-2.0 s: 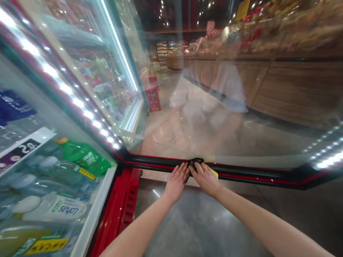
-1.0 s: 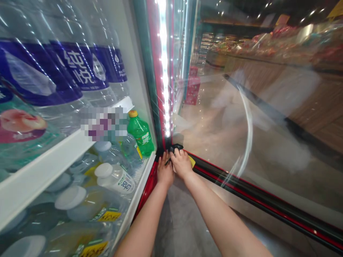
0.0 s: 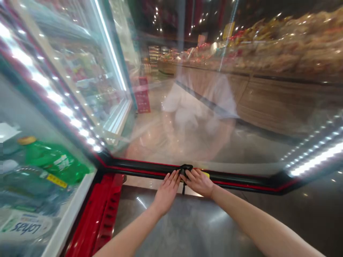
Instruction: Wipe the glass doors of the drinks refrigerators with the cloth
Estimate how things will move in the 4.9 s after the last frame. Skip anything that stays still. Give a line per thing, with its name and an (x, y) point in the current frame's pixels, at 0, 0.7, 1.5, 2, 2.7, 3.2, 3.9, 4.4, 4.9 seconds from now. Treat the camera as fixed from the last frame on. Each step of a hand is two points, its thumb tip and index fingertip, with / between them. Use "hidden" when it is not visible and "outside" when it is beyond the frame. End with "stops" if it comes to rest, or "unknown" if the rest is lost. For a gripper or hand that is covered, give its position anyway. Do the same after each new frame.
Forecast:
black and yellow cloth: (186, 172) (255, 176) (260, 161) (252, 160) (272, 154) (279, 149) (248, 129) (267, 122) (219, 136)
left hand: (175, 189)/(180, 176) (242, 187)/(250, 177) (245, 170)/(261, 158) (237, 169)/(252, 158) (249, 166)/(265, 154) (256, 162)/(271, 148) (225, 147)/(239, 130) (238, 137)/(256, 119) (203, 154)/(214, 137)
right hand: (187, 180)/(180, 175) (258, 183)/(249, 175) (259, 170)/(254, 158) (252, 169)/(247, 157) (264, 163)/(262, 152) (270, 159)/(273, 145) (236, 143)/(239, 125) (250, 134)/(263, 113) (218, 147)/(211, 132)

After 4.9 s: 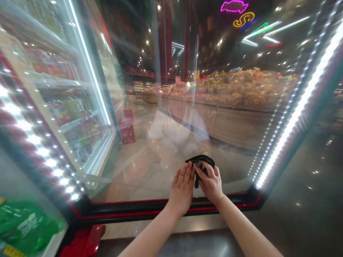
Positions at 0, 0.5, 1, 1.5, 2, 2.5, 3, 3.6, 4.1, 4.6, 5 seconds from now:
black and yellow cloth: (199, 165) (175, 168) (161, 175) (142, 168) (120, 168) (103, 155) (91, 152) (88, 140) (76, 145) (61, 136) (66, 108)
left hand: (189, 183)/(195, 167) (169, 189)/(171, 170) (156, 196)/(157, 177) (140, 191)/(138, 174) (120, 190)/(113, 173) (105, 177)/(100, 160) (98, 174)/(98, 159) (100, 167)/(97, 150) (93, 171)/(88, 153) unknown
right hand: (201, 175)/(192, 163) (179, 177)/(168, 167) (167, 183)/(153, 175) (147, 179)/(134, 172) (123, 180)/(111, 172) (102, 170)/(91, 160) (87, 167)/(79, 158) (84, 156)/(76, 149) (72, 160)/(72, 157) (61, 153)/(66, 150) (64, 129)/(53, 118)

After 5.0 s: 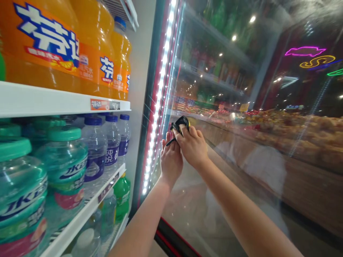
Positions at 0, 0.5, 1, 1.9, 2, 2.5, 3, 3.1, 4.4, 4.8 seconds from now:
black and yellow cloth: (182, 126) (209, 132) (233, 149) (273, 140) (271, 150) (293, 146) (340, 143) (336, 157) outside outside
left hand: (178, 151)/(181, 137) (198, 153)/(202, 136) (220, 170)/(228, 154) (253, 163)/(270, 147) (255, 172)/(269, 158) (283, 169)/(298, 154) (326, 167)/outside (324, 180)/(339, 165) outside outside
right hand: (179, 140)/(174, 131) (208, 146)/(203, 133) (232, 162)/(225, 149) (271, 157)/(266, 140) (271, 167)/(266, 151) (291, 162)/(287, 145) (335, 162)/(335, 143) (337, 176)/(339, 158) outside outside

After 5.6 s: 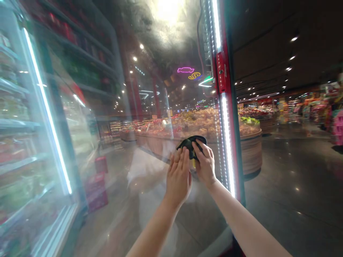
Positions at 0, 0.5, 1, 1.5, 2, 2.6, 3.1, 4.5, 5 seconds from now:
black and yellow cloth: (192, 146) (186, 160) (165, 171) (144, 184) (106, 193) (74, 206) (40, 197) outside outside
left hand: (186, 170)/(187, 152) (179, 171)/(182, 155) (163, 185)/(166, 170) (139, 197)/(144, 180) (99, 209)/(101, 189) (73, 222)/(65, 203) (39, 218)/(31, 194) outside outside
right hand: (196, 158)/(192, 144) (191, 166)/(187, 156) (178, 181)/(166, 173) (159, 188)/(143, 184) (123, 197)/(105, 193) (94, 213)/(74, 214) (61, 206)/(38, 205) outside outside

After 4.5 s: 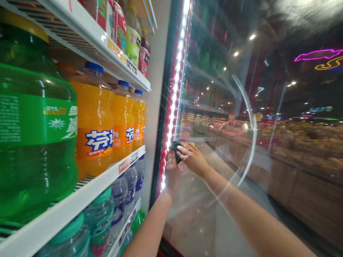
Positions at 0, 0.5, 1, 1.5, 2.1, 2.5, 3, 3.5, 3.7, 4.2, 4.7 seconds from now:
black and yellow cloth: (177, 150) (177, 123) (184, 120) (210, 121) (240, 116) (257, 130) (277, 123) (317, 125) outside outside outside
left hand: (175, 162)/(176, 149) (175, 136)/(178, 124) (180, 135)/(183, 122) (201, 136)/(207, 119) (225, 131)/(233, 112) (239, 142)/(253, 124) (257, 139)/(268, 120) (284, 138)/(299, 119) (315, 154)/(341, 135) (339, 163)/outside outside
right hand: (181, 157)/(176, 153) (182, 129)/(177, 126) (190, 128)/(184, 124) (220, 129)/(209, 123) (246, 127)/(237, 118) (265, 143)/(254, 132) (276, 139)/(269, 122) (304, 139)/(295, 121) (342, 157)/(336, 136) outside outside

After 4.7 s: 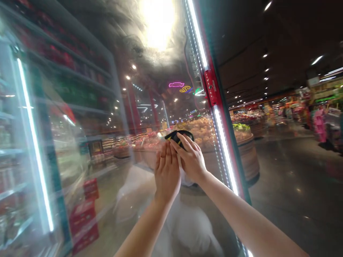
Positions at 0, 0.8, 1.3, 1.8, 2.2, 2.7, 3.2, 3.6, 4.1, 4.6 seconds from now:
black and yellow cloth: (179, 138) (204, 129) (209, 130) (212, 132) (212, 154) (208, 169) (201, 176) (186, 184) (171, 192) (155, 186)
left hand: (175, 159)/(175, 142) (200, 144)/(202, 128) (206, 145)/(206, 131) (209, 150)/(208, 135) (208, 171)/(209, 155) (205, 191)/(205, 172) (199, 201)/(197, 181) (186, 211)/(181, 190) (168, 226)/(165, 199) (151, 221)/(147, 196)
right hand: (181, 152)/(171, 140) (209, 138)/(200, 126) (212, 139)/(204, 126) (213, 145)/(209, 131) (215, 166)/(209, 153) (213, 181)/(204, 169) (206, 187)/(193, 181) (189, 196)/(177, 191) (174, 205)/(160, 200) (156, 204)/(143, 196)

